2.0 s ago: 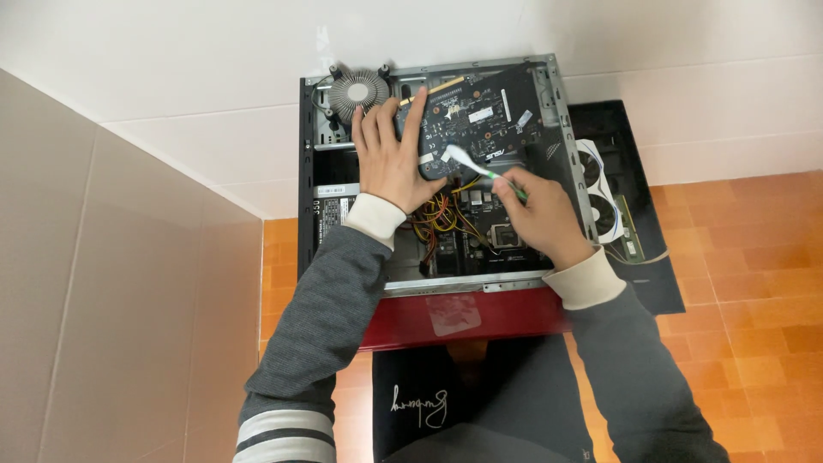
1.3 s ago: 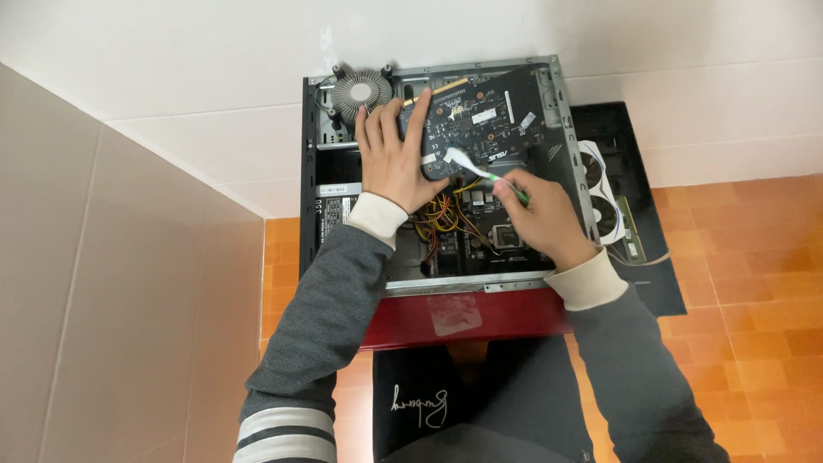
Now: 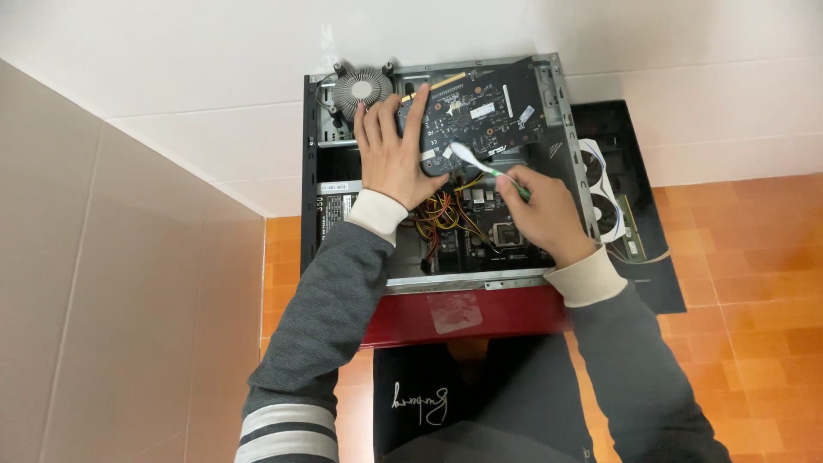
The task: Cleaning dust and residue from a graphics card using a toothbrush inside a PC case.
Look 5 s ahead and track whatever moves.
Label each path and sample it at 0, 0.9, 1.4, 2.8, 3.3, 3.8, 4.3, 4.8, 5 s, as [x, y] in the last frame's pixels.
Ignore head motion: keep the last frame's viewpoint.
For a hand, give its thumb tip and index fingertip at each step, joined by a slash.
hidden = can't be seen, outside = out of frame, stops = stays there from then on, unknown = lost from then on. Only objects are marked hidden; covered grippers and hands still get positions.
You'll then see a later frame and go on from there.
black graphics card circuit board: [472, 117] [469, 118] [470, 120] [473, 121] [474, 119] [474, 120] [483, 122] [486, 133] [487, 133]
green and white toothbrush: [498, 174] [500, 169] [502, 168] [499, 170] [495, 174] [505, 164] [564, 139] [572, 141] [583, 137]
left hand: [450, 174]/[422, 87] [441, 176]/[423, 86] [447, 176]/[423, 87] [450, 175]/[425, 88] [451, 176]/[426, 88] [452, 176]/[427, 89] [453, 177]/[432, 87] [455, 176]/[443, 96] [467, 176]/[444, 101]
right hand: [498, 180]/[507, 203] [502, 178]/[502, 193] [503, 174]/[504, 194] [499, 178]/[500, 194] [496, 180]/[501, 200] [505, 172]/[505, 190] [545, 150]/[547, 166] [551, 142]/[549, 143] [556, 142]/[563, 147]

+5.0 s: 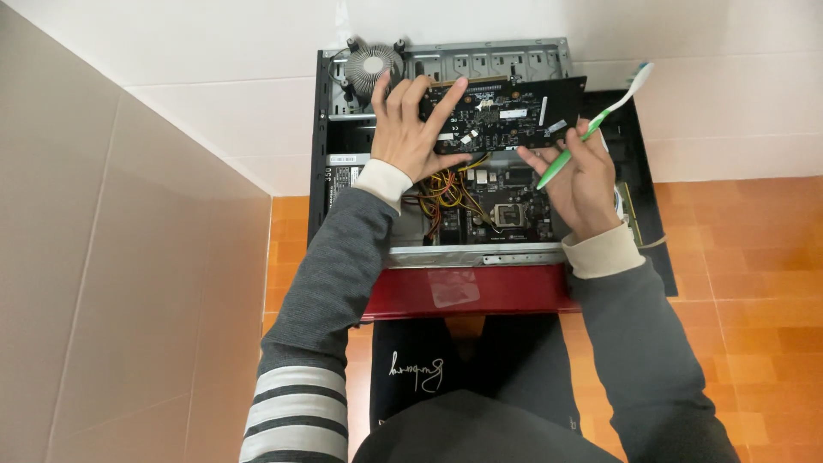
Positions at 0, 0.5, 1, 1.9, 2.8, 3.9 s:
black graphics card circuit board: [500, 116] [507, 123] [508, 112] [528, 84] [529, 68] [514, 74]
green and white toothbrush: [595, 123] [616, 115] [679, 121] [613, 184] [622, 168] [664, 108]
white dual-fan GPU cooler: [608, 172] [608, 172] [608, 172] [608, 172] [597, 164] [577, 99]
left hand: [477, 160]/[459, 81] [452, 127]/[454, 101] [458, 122]/[458, 118] [498, 97]/[486, 99] [491, 85]/[500, 80] [494, 105]/[493, 89]
right hand: [568, 128]/[575, 133] [589, 125]/[593, 129] [640, 126]/[649, 132] [594, 205]/[609, 207] [607, 192]/[617, 189] [577, 145]/[618, 137]

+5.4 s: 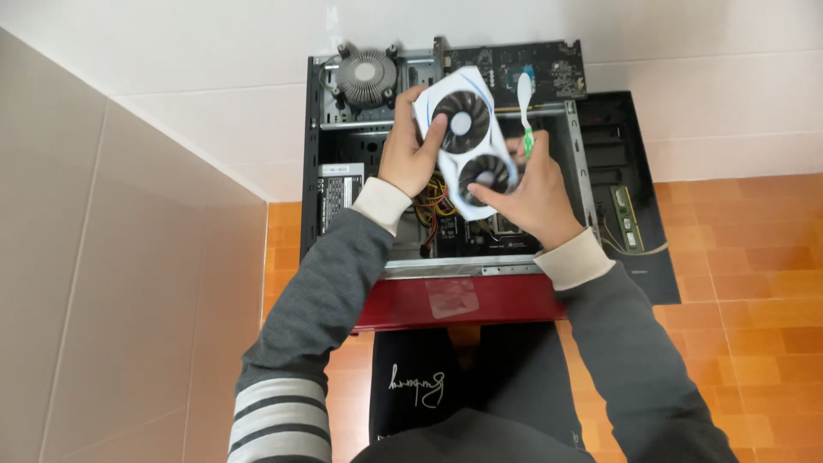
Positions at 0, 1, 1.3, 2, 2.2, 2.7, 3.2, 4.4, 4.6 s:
green and white toothbrush: [529, 134] [497, 159] [499, 160] [499, 163] [497, 165] [498, 160] [501, 161] [493, 165] [489, 171]
white dual-fan GPU cooler: [468, 145] [459, 157] [452, 162] [453, 166] stops
left hand: [442, 116]/[429, 94] [435, 121]/[437, 104] [429, 122]/[431, 105] [432, 122]/[434, 107] stops
right hand: [471, 188]/[516, 152] [493, 165]/[511, 190] [492, 165]/[507, 192] [492, 169]/[509, 192] [491, 171]/[508, 192] [494, 166]/[506, 189] [495, 168]/[512, 192] [489, 172]/[501, 194] [486, 176]/[499, 197]

